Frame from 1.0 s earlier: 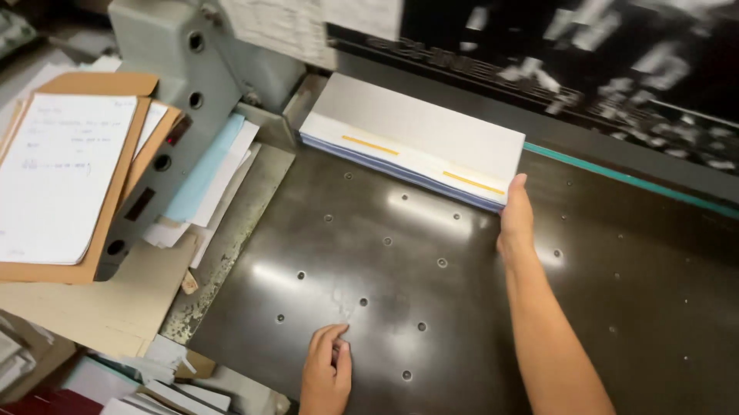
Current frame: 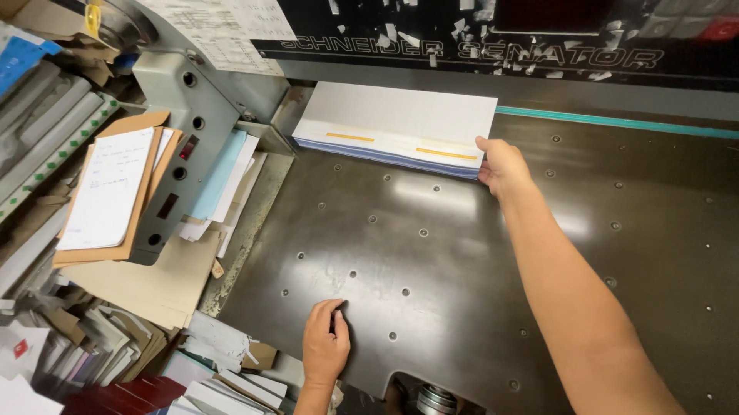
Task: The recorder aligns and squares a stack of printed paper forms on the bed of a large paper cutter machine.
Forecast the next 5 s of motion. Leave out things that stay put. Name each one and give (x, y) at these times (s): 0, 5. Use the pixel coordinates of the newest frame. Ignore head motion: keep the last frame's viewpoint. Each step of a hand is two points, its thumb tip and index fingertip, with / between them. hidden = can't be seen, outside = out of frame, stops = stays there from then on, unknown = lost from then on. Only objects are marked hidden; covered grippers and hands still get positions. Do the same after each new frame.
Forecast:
right hand: (479, 138)/(477, 146) outside

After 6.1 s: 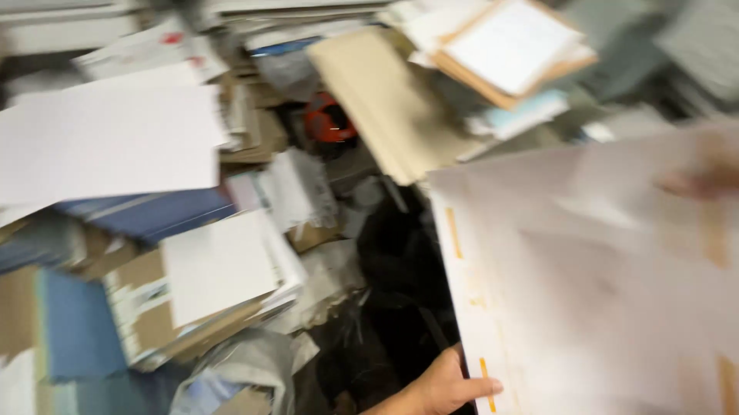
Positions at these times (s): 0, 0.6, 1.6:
batch of white forms with orange bars: (600, 288) (585, 301) (590, 267)
left hand: (497, 384)/(498, 342) (587, 365)/(573, 349) (472, 206)/(467, 198)
right hand: (621, 149)/(644, 117) (738, 274)/outside (725, 333)/(702, 317)

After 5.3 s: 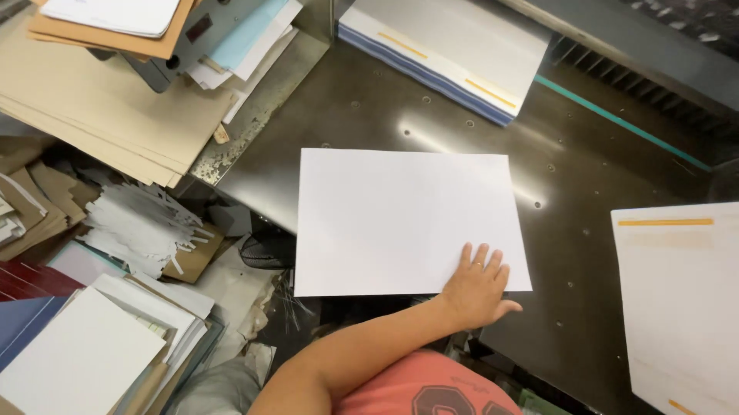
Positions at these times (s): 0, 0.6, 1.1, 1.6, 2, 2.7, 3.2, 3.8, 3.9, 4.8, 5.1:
batch of white forms with orange bars: hidden (551, 245) (451, 243) (435, 244) (427, 239) (420, 224) (433, 234) (435, 202) (438, 198) (435, 271) (441, 262)
blank white sheet: (410, 222) (379, 225) (379, 225) (379, 225) (379, 225) (379, 225) (379, 225) hidden hidden hidden hidden
left hand: (516, 310)/(505, 268) (447, 279)/(460, 262) (327, 264)/(330, 254) (316, 268)/(305, 263) (305, 263)/(301, 262) (288, 250)/(275, 240) (322, 223)/(292, 197) (296, 219)/(297, 201) (301, 229)/(303, 206) (345, 224)/(343, 214) (348, 205)/(350, 204)

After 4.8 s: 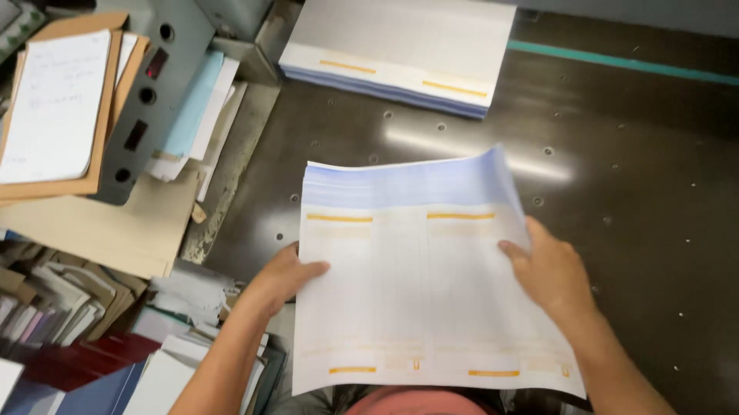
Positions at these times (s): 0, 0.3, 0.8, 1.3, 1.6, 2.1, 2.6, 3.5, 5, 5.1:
batch of white forms with orange bars: (427, 282) (430, 273) (436, 233) (462, 205) (467, 214) (453, 211) (445, 194) (469, 224) (406, 251) (415, 254)
left hand: (328, 259)/(328, 245) (323, 242)/(329, 237) (301, 225)/(317, 218) (295, 228)/(262, 177) (274, 222)/(260, 182) (267, 223)/(233, 179) (282, 218)/(245, 176) (297, 248)/(281, 221) (346, 202)/(303, 167) (338, 287)/(302, 270)
right hand: (505, 236)/(522, 219) (516, 229)/(522, 221) (577, 221)/(564, 204) (617, 200)/(631, 176) (664, 216)/(673, 169) (648, 215)/(653, 163) (622, 209)/(630, 178) (642, 226)/(640, 205) (483, 302)/(475, 290) (483, 303)/(476, 288)

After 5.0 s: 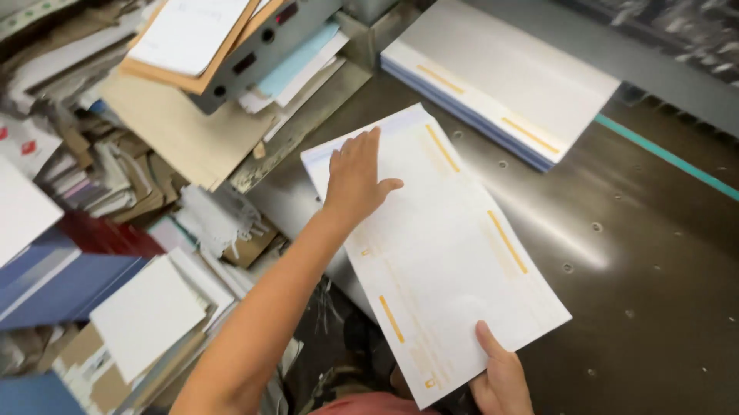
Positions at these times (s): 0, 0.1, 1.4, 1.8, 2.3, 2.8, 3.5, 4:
batch of white forms with orange bars: (430, 251) (434, 262) (409, 276) (412, 275) (399, 262) (377, 144) (398, 202) (397, 167)
left hand: (396, 184)/(373, 139) (360, 253)/(335, 226) (344, 276)/(327, 255) (351, 239)/(344, 245) (330, 234)/(335, 238) (274, 222)/(298, 203) (275, 216)/(263, 184) (274, 199)/(275, 174)
right hand: (481, 329)/(477, 318) (481, 330)/(479, 316) (446, 242)/(442, 229) (423, 223)/(435, 215) (426, 219)/(423, 211) (482, 167)/(473, 130) (519, 139)/(494, 128) (515, 148)/(494, 141)

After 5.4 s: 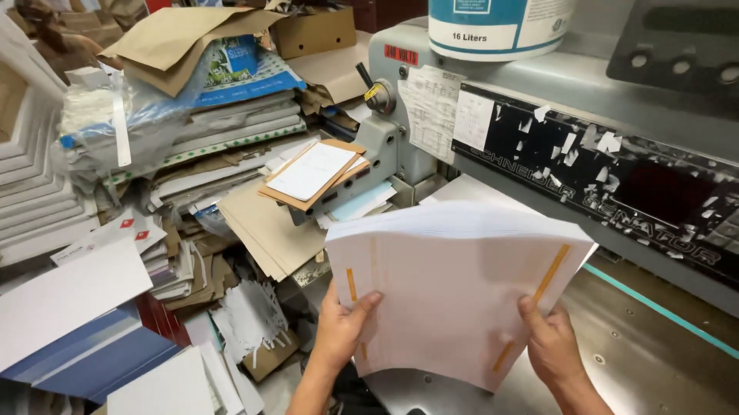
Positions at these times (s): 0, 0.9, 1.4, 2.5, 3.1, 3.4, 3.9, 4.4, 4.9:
batch of white forms with orange bars: (448, 297) (458, 316) (460, 325) (466, 296) (414, 345) (431, 341) (462, 326) (457, 348) (458, 362)
left hand: (374, 300)/(367, 279) (378, 319)/(376, 305) (378, 326)/(371, 301) (388, 336)/(382, 316) (384, 368)/(384, 362) (393, 356)/(394, 359) (415, 339)/(416, 339) (341, 295)/(350, 306) (408, 288)/(409, 286)
right hand: (528, 307)/(518, 292) (533, 321)/(527, 307) (531, 326)/(529, 307) (529, 346)/(533, 333) (435, 296)/(444, 282) (468, 282)/(484, 268) outside/(510, 404) (531, 401)/(539, 387) (584, 403)/(558, 399)

